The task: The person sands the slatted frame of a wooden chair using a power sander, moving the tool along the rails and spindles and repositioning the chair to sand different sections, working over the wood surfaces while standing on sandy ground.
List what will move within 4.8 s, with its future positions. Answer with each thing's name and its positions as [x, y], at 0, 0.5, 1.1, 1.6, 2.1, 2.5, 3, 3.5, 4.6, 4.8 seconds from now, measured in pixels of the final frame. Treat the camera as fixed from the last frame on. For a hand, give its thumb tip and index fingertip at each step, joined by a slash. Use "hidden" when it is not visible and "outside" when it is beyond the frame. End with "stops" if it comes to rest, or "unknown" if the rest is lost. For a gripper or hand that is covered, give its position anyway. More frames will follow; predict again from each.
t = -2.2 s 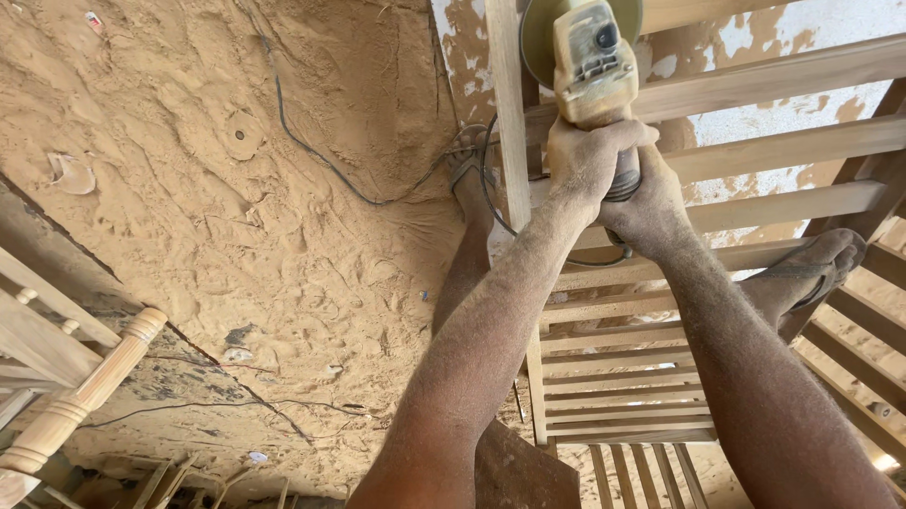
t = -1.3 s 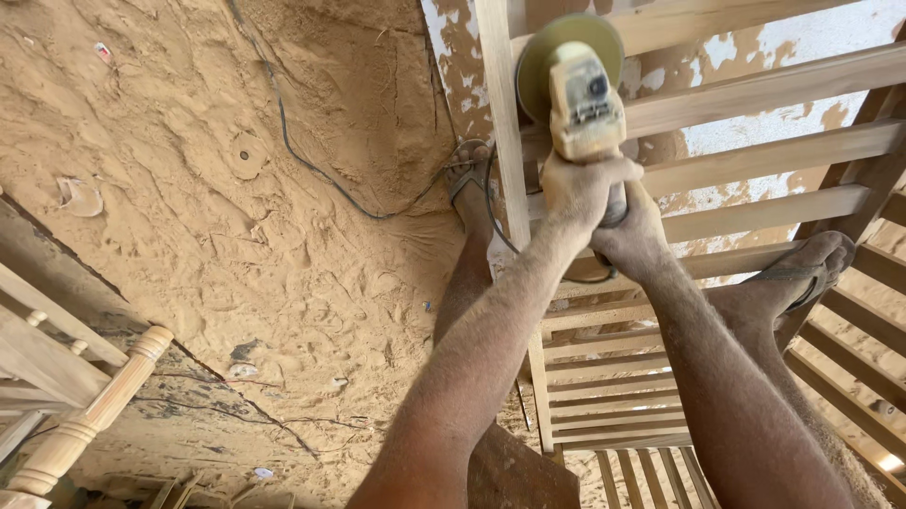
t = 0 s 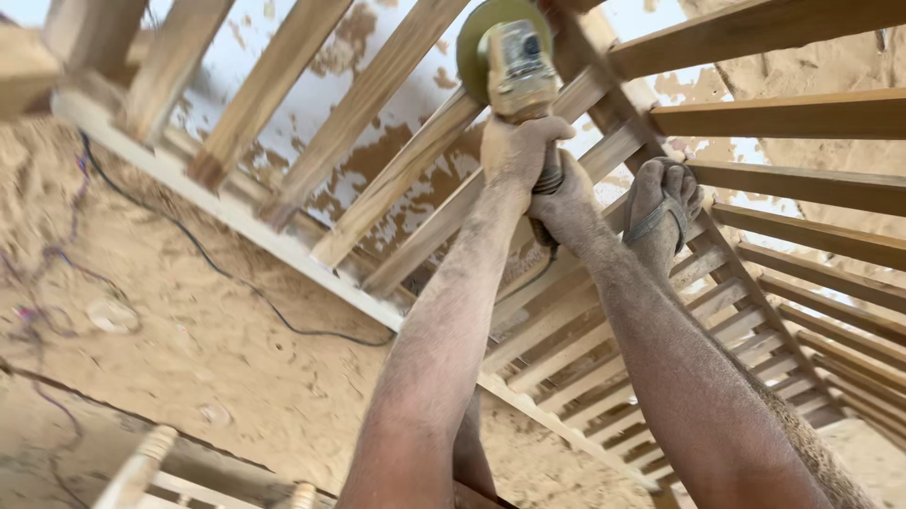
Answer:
dusty yellow corded disc sander: [521, 93] [539, 104] [540, 109] [505, 133] [435, 196] [376, 265] [472, 204] [324, 201] stops
left hand: [567, 131]/[541, 113] [582, 150]/[555, 135] [587, 154]/[563, 133] [549, 171]/[532, 159] [474, 231]/[462, 218] [416, 287]/[405, 274] [495, 235]/[473, 207] [353, 214]/[349, 201] [350, 224]/[351, 210] [350, 226]/[355, 212]
right hand: [512, 201]/[535, 162] [519, 215]/[538, 178] [528, 213]/[547, 162] [504, 237]/[527, 187] [447, 286]/[468, 239] [423, 333]/[434, 291] [469, 288]/[489, 244] [369, 276]/[375, 230] [368, 282]/[370, 223] [371, 284]/[373, 225]

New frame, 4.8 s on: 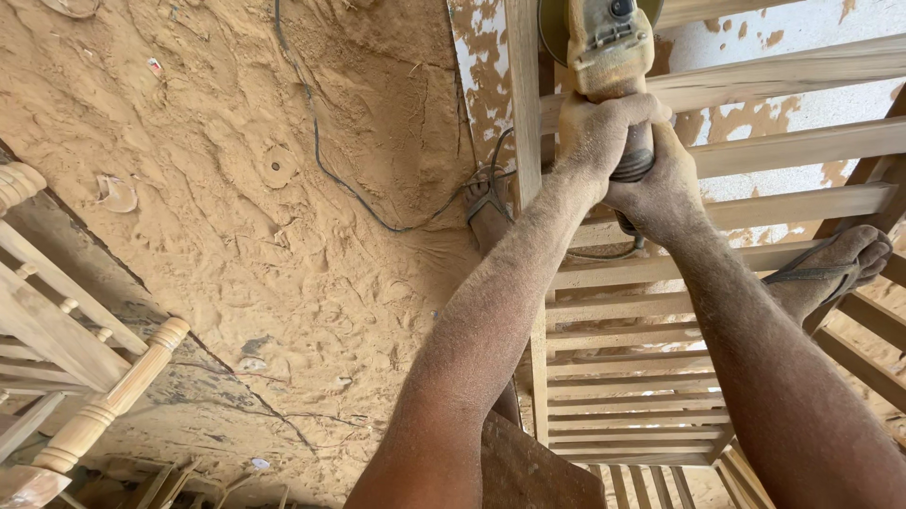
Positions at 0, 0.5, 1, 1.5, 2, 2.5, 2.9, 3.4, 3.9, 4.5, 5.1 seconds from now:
dusty yellow corded disc sander: [612, 62] [620, 65] [620, 85] [619, 88] [700, 77] outside outside outside outside [849, 30] [682, 62]
left hand: [657, 116]/[644, 101] [662, 122]/[644, 102] [667, 135]/[651, 117] [668, 139]/[651, 113] [739, 145]/[706, 114] outside outside outside outside [869, 103]/[841, 88] [705, 130]/[686, 106]
right hand: [587, 187]/[629, 127] [584, 188]/[633, 126] [596, 201]/[639, 144] [591, 201]/[625, 160] [623, 184]/[632, 159] [808, 137]/[822, 109] [804, 113]/[824, 95] [811, 123]/[837, 97] [827, 125]/[849, 96] [745, 147]/[769, 124] [624, 173]/[659, 137]

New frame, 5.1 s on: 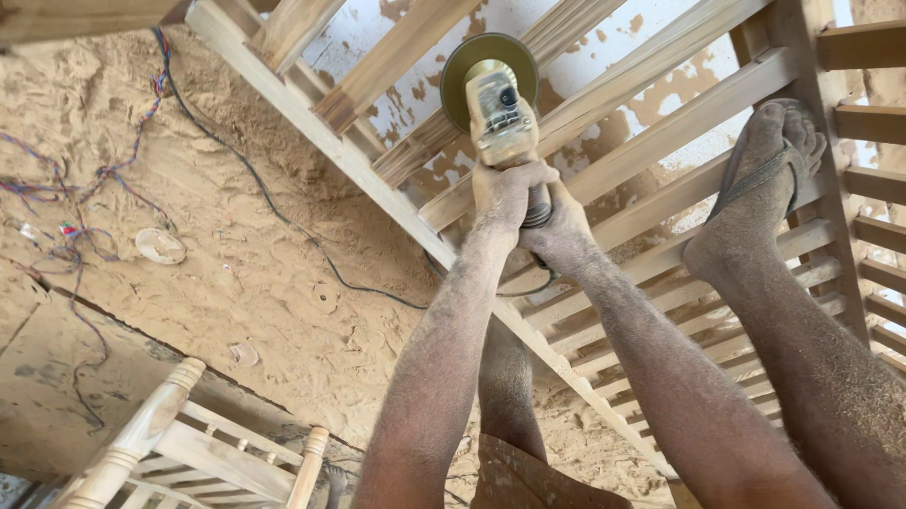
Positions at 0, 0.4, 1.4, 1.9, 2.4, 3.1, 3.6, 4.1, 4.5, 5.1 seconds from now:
dusty yellow corded disc sander: [504, 130] [497, 165] [391, 100] [400, 107] [390, 99] [511, 47] outside outside outside outside
left hand: [550, 171]/[533, 155] [549, 192]/[527, 170] [431, 116]/[428, 100] [444, 125]/[443, 115] [430, 109]/[428, 97] [551, 93]/[536, 84] [606, 12]/[585, 5] outside outside outside
right hand: [505, 233]/[530, 184] [543, 260]/[557, 206] [440, 195]/[448, 141] [461, 203]/[470, 150] [439, 192]/[454, 141] [507, 170]/[524, 138] [549, 123]/[573, 76] [593, 47]/[617, 15] [601, 52]/[625, 13] [567, 93]/[592, 59]

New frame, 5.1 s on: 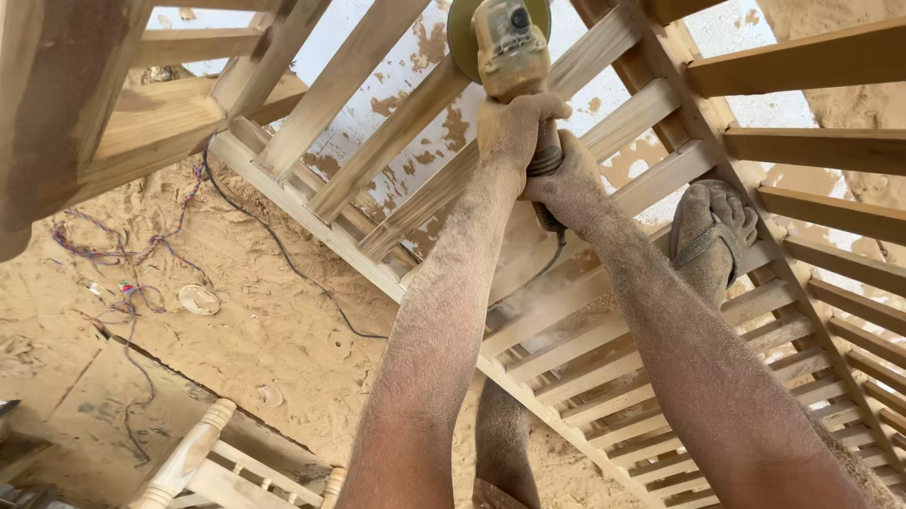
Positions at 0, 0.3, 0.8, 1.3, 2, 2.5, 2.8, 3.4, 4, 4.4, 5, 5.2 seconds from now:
dusty yellow corded disc sander: [512, 71] [470, 111] [401, 186] [475, 138] [316, 150] [338, 161] [364, 170] [357, 164] outside outside outside outside
left hand: [559, 108]/[545, 99] [514, 148]/[498, 138] [457, 200]/[451, 197] [520, 180]/[493, 154] [342, 169]/[348, 156] [363, 178]/[368, 168] [392, 186]/[392, 176] [397, 172]/[394, 167] outside [566, 21]/[542, 16] [564, 3]/outside [550, 16]/[534, 18]
right hand: [510, 189]/[537, 154] [475, 223]/[501, 174] [448, 262]/[463, 209] [491, 225]/[506, 177] [362, 231]/[364, 184] [383, 243]/[387, 191] [414, 248]/[422, 201] [406, 242]/[416, 196] [481, 96]/[511, 64] [484, 107]/[506, 73] stops

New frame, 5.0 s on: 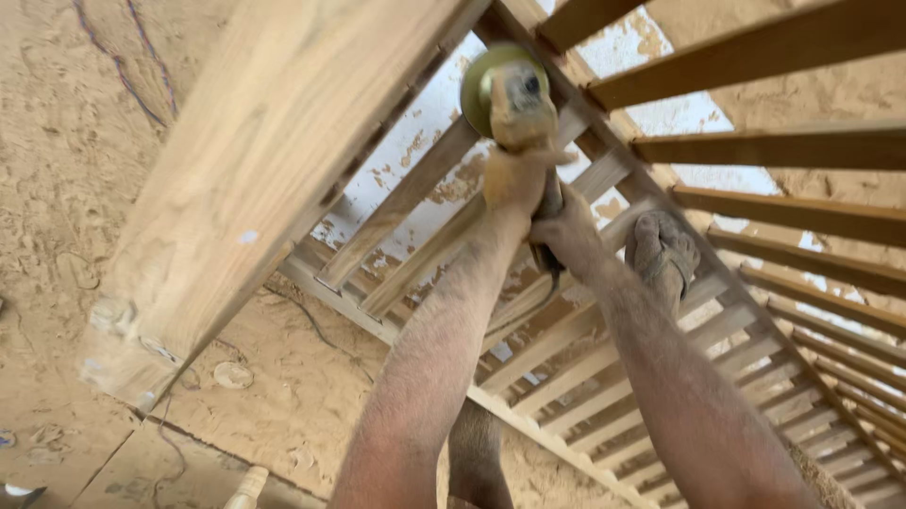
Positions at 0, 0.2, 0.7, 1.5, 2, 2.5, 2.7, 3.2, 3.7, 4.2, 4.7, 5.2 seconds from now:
dusty yellow corded disc sander: [521, 124] [521, 130] [504, 152] [419, 245] [423, 269] [375, 257] [359, 258] [438, 171] [517, 101] [387, 227] [425, 177] [513, 99]
left hand: [574, 161]/[543, 143] [561, 166]/[545, 159] [540, 193]/[524, 183] [451, 281]/[441, 269] [466, 293]/[455, 282] [413, 273]/[405, 265] [391, 267]/[385, 262] [483, 185]/[474, 182] [563, 121]/[557, 116] [422, 233]/[423, 230] [471, 185]/[464, 185] [568, 121]/[553, 118]
right hand: [518, 234]/[527, 197] [513, 232]/[525, 196] [499, 254]/[517, 216] [432, 330]/[453, 291] [477, 342]/[484, 293] [430, 331]/[433, 282] [409, 328]/[413, 279] [486, 272]/[498, 215] [535, 207]/[554, 169] [439, 309]/[448, 253] [472, 277]/[487, 228] [525, 215]/[543, 178]

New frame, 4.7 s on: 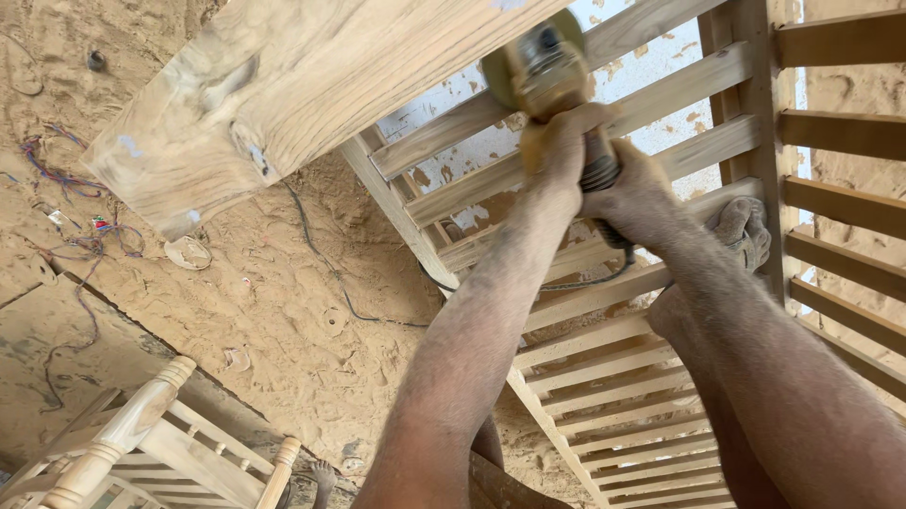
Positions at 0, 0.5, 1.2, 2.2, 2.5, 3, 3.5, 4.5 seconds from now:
dusty yellow corded disc sander: [552, 82] [702, 20] [720, 77] [762, 40] [751, 145] [767, 290] [743, 216] [758, 343]
left hand: [610, 107]/[585, 108] [762, 65]/[726, 62] [753, 129]/[703, 118] [758, 86]/[715, 75] [753, 180]/[723, 168] [794, 334]/[773, 306] [744, 240]/[726, 229] [781, 369]/[774, 349]
right hand: [565, 210]/[588, 164] [657, 159]/[677, 128] [640, 174]/[643, 158] [695, 122]/[666, 107] [690, 208]/[670, 190] [705, 318]/[688, 301] [684, 287]/[677, 249] [700, 378]/[686, 356]

